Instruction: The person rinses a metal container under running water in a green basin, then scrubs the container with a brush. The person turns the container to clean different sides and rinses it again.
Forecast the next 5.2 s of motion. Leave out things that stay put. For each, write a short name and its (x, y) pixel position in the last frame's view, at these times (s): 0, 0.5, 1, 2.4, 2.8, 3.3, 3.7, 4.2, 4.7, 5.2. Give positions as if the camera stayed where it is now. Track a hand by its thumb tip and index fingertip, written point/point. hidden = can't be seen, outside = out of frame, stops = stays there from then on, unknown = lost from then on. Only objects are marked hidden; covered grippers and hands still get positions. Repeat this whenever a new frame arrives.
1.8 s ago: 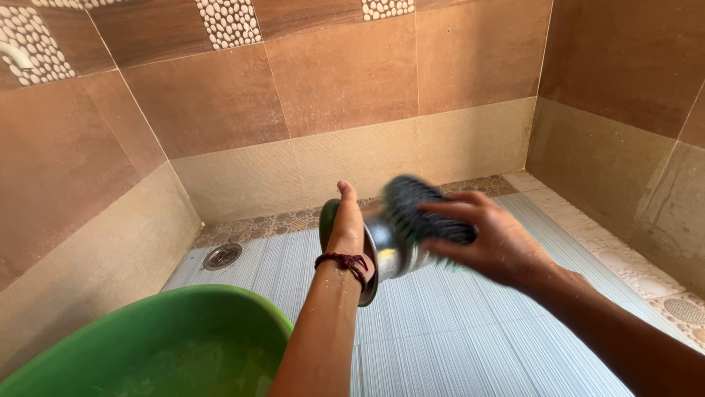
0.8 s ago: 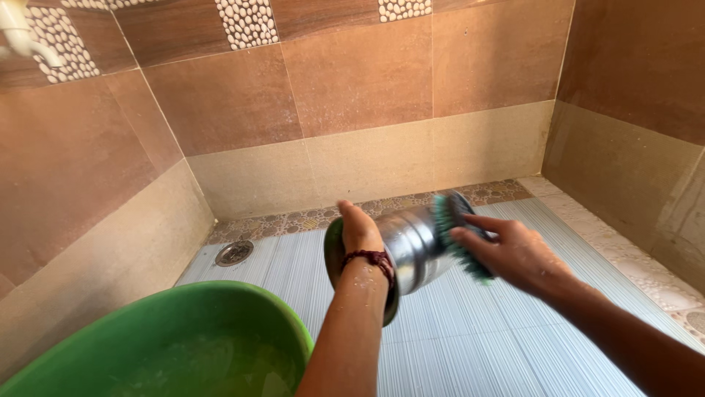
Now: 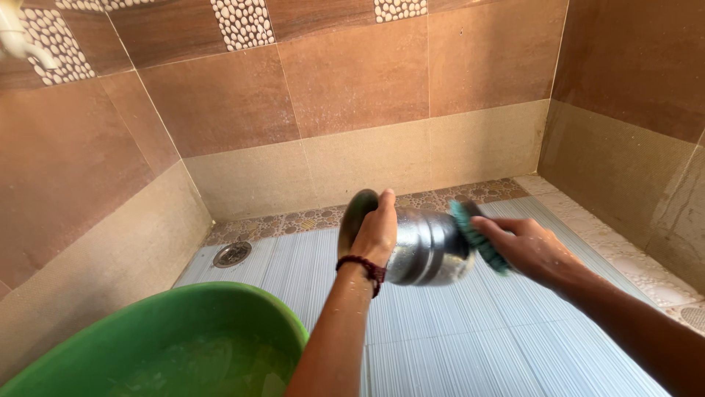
steel jug with flared rim: (412, 246) (424, 245) (398, 248) (414, 198) (412, 245) (417, 248) (399, 236) (396, 247) (408, 249) (393, 235)
black scrub brush with teal bristles: (478, 235) (460, 224) (459, 211) (491, 188) (448, 200) (478, 230) (483, 244) (441, 213) (454, 204) (453, 208)
left hand: (387, 189)/(384, 215) (372, 194)/(386, 216) (343, 196)/(366, 219) (432, 175)/(449, 181) (370, 189)/(395, 211) (373, 188)/(387, 224) (434, 207)/(427, 229) (397, 260)/(400, 258) (408, 246)/(417, 241) (405, 236)/(406, 234)
right hand: (473, 230)/(476, 224) (469, 254)/(466, 219) (471, 236)/(465, 204) (498, 205)/(490, 187) (460, 226)/(453, 203) (476, 235)/(471, 228) (487, 229)/(480, 232) (448, 233)/(440, 217) (464, 222)/(458, 210) (471, 218)/(464, 209)

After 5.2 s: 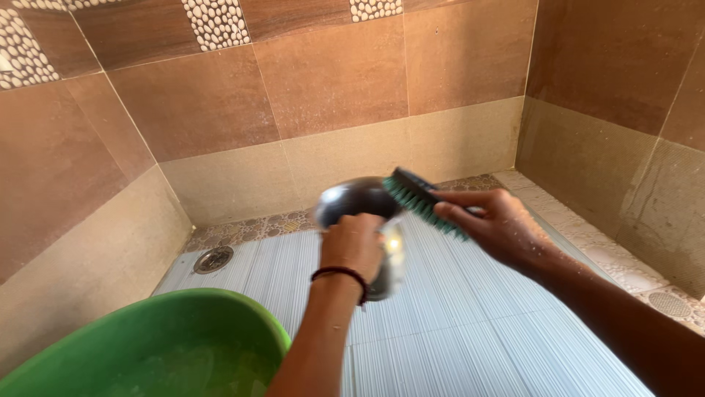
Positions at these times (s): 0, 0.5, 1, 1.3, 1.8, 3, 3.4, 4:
steel jug with flared rim: (369, 233) (363, 227) (374, 190) (388, 182) (376, 167) (362, 226) (358, 216) (379, 238)
black scrub brush with teal bristles: (427, 203) (427, 200) (464, 182) (456, 188) (437, 204) (403, 213) (401, 214) (451, 218)
left hand: (381, 233)/(382, 232) (309, 205)/(322, 225) (326, 212)/(349, 208) (334, 218)/(352, 214) (340, 204)/(354, 192) (338, 184)/(361, 193) (346, 169)/(365, 172) (325, 192)/(343, 210)
right hand: (445, 212)/(438, 203) (442, 211)/(437, 204) (488, 171)/(474, 180) (473, 172)/(459, 188) (459, 186)/(443, 204) (411, 243)/(413, 207) (417, 246)/(411, 186) (436, 226)/(438, 215)

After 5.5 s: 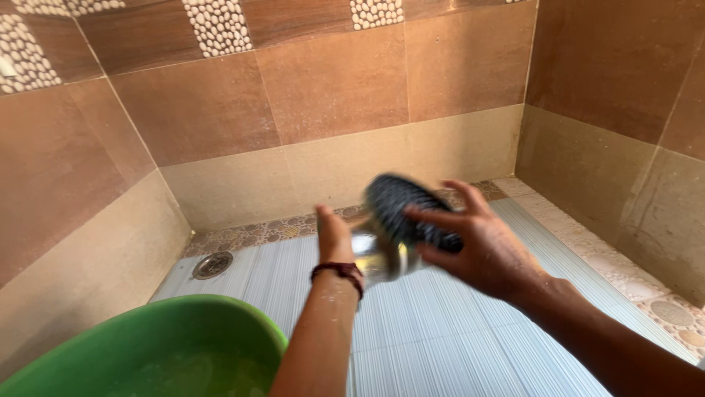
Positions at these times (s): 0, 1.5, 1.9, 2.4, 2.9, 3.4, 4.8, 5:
steel jug with flared rim: (380, 249) (396, 204) (415, 226) (401, 217) (423, 218) (414, 239) (406, 188) (382, 206)
black scrub brush with teal bristles: (411, 214) (451, 195) (465, 182) (453, 193) (474, 197) (468, 218) (484, 152) (431, 100)
left hand: (314, 207)/(334, 225) (404, 218)/(398, 205) (384, 213)/(404, 228) (380, 202)/(407, 213) (395, 200)/(417, 214) (407, 228)/(399, 217) (369, 194)/(387, 195) (367, 230)/(374, 225)
right hand: (421, 250)/(415, 216) (466, 186)/(452, 197) (478, 197)/(464, 176) (477, 200)/(466, 185) (496, 196)/(484, 187) (463, 224)/(488, 179) (469, 115)/(458, 153) (451, 118)/(436, 96)

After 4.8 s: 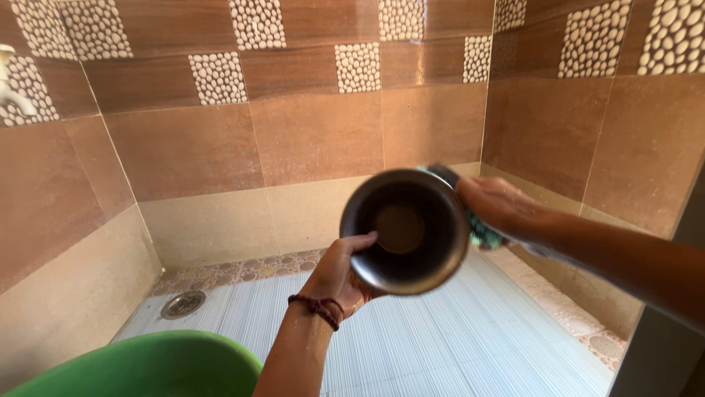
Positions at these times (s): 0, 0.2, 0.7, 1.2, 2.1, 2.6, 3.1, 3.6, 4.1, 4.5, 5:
steel jug with flared rim: (403, 232) (381, 247) (360, 281) (386, 285) (374, 283) (382, 274) (413, 288) (432, 259) (371, 263) (360, 261) (357, 253)
black scrub brush with teal bristles: (468, 206) (426, 162) (418, 256) (432, 252) (429, 265) (423, 231) (467, 268) (497, 256) (412, 220) (408, 233) (420, 222)
left hand: (373, 235)/(386, 237) (367, 268)/(372, 265) (356, 294)/(354, 294) (368, 299)/(371, 294) (372, 296)/(366, 290) (368, 287)/(367, 290) (370, 273)/(373, 277) (446, 294)/(410, 219) (335, 221)/(356, 229) (325, 218)/(344, 230) (314, 228)/(343, 230)
right hand: (455, 176)/(447, 206) (442, 178)/(430, 159) (439, 290)/(394, 258) (450, 296)/(407, 253) (450, 297)/(408, 259) (443, 256)/(415, 219) (446, 231)/(436, 243) (479, 223)/(474, 241) (422, 223)/(406, 213) (410, 226)/(396, 219) (434, 243)/(411, 214)

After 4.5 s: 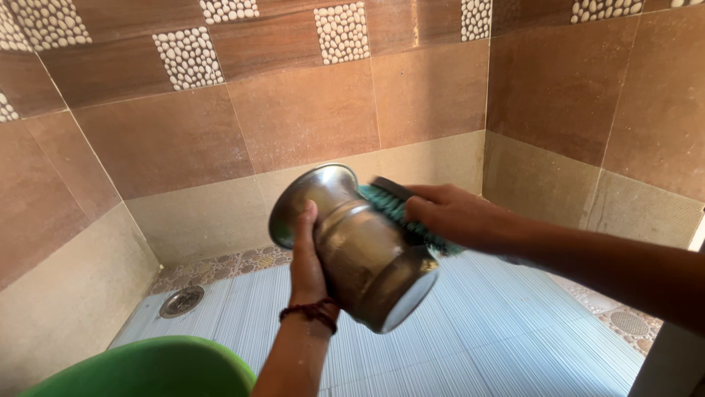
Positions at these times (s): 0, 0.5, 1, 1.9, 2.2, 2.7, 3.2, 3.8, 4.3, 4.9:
steel jug with flared rim: (355, 248) (352, 238) (327, 252) (325, 254) (321, 243) (340, 244) (343, 249) (359, 254) (367, 249) (372, 257)
black scrub brush with teal bristles: (405, 214) (418, 201) (393, 221) (375, 228) (387, 217) (412, 240) (419, 247) (383, 222) (387, 211) (405, 217)
left hand: (309, 204)/(336, 214) (300, 215)/(336, 213) (278, 231)/(316, 239) (282, 248)/(326, 257) (264, 256)/(314, 246) (295, 233)/(340, 238) (295, 239)/(342, 248) (328, 215)/(344, 223) (337, 206)/(354, 216) (338, 215)/(359, 224)
right hand: (407, 206)/(392, 199) (436, 225)/(407, 192) (407, 261)/(366, 214) (407, 291)/(357, 248) (397, 277)/(364, 200) (410, 311)/(393, 193) (414, 314)/(406, 210) (384, 243)/(370, 211) (395, 219)/(388, 191) (407, 219)/(405, 206)

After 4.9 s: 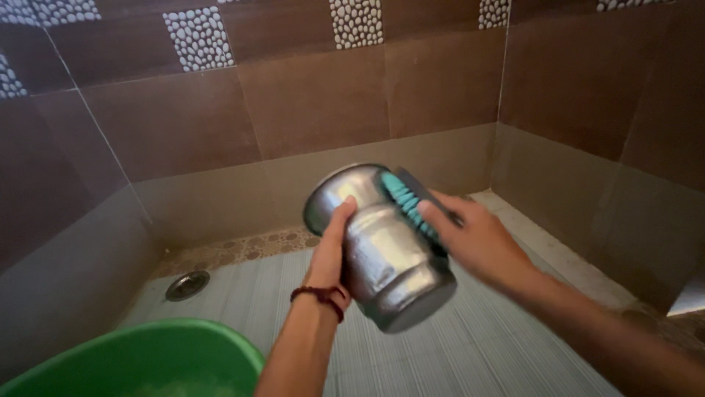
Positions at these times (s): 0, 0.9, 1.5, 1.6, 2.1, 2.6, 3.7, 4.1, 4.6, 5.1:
steel jug with flared rim: (381, 246) (365, 228) (350, 180) (342, 174) (317, 201) (337, 220) (381, 233) (378, 238) (367, 238) (354, 248)
black scrub brush with teal bristles: (419, 207) (390, 197) (426, 167) (415, 149) (384, 181) (432, 195) (404, 166) (408, 179) (395, 187) (379, 200)
left hand: (351, 200)/(370, 211) (329, 189)/(350, 194) (309, 111)/(327, 151) (305, 106)/(319, 148) (281, 139)/(303, 171) (367, 216)/(307, 162) (412, 250)/(380, 170) (404, 253)/(374, 174) (396, 252)/(362, 179) (387, 261)/(357, 190)
right hand: (420, 210)/(419, 197) (391, 210)/(382, 177) (403, 122)/(392, 145) (404, 113)/(389, 133) (381, 155)/(370, 158) (431, 164)/(423, 183) (396, 167)/(390, 141) (393, 180)/(391, 158) (388, 184)/(388, 165) (384, 192)/(382, 175)

